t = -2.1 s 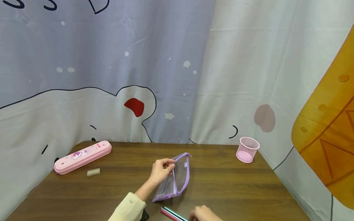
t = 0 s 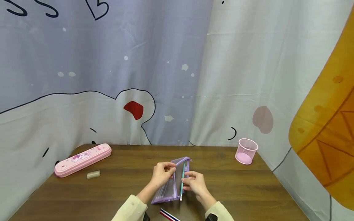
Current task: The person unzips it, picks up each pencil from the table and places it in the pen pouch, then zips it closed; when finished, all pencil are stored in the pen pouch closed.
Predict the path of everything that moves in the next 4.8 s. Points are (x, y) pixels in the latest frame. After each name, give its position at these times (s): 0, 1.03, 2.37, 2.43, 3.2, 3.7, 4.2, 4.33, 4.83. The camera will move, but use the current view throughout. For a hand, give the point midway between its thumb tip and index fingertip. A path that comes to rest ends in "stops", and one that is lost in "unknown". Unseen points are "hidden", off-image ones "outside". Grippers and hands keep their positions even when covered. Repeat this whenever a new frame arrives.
green striped pencil: (183, 181) (181, 183) (178, 176) (178, 176) (176, 177) (176, 176) hidden hidden hidden
dark blue striped pencil: (171, 215) (171, 215) (171, 215) (171, 215) (179, 215) (191, 202) (202, 189) (194, 184) (183, 181)
right hand: (181, 175) (180, 176) outside outside outside unknown

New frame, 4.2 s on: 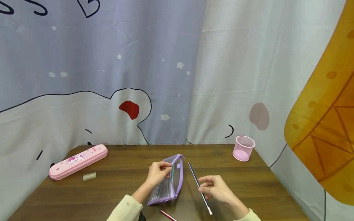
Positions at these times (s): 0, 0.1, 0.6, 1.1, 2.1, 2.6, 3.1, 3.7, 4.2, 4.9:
dark blue striped pencil: (200, 188) (192, 183) (180, 181) hidden hidden hidden hidden hidden hidden hidden
red striped pencil: (169, 216) (169, 216) (169, 216) (169, 216) (169, 216) hidden hidden (194, 184) (183, 184) (181, 184)
left hand: (170, 166) (171, 167) (175, 168) (174, 168) (174, 168) (173, 168) (171, 167) (170, 166) (174, 168) (177, 171)
right hand: (196, 184) (189, 179) (179, 175) (177, 178) unknown

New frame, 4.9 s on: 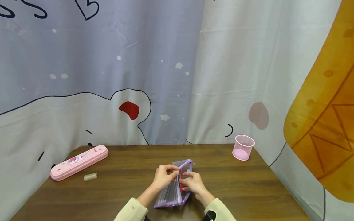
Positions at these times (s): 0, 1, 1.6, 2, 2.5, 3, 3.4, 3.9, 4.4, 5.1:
purple mesh pen pouch: (174, 187) (177, 194) (176, 197) (174, 197) (177, 184) (177, 179) (177, 177) (173, 178) (168, 176) (169, 179)
red striped pencil: (181, 183) (180, 193) (175, 199) (175, 198) (177, 189) (178, 180) (178, 180) hidden hidden hidden
left hand: (177, 170) (176, 178) (168, 197) (157, 208) (156, 183) (153, 172) (156, 168) (181, 169) (199, 168) (194, 170)
right hand: (179, 176) (199, 179) (195, 184) (195, 184) (198, 174) (198, 172) (198, 171) (193, 172) stops

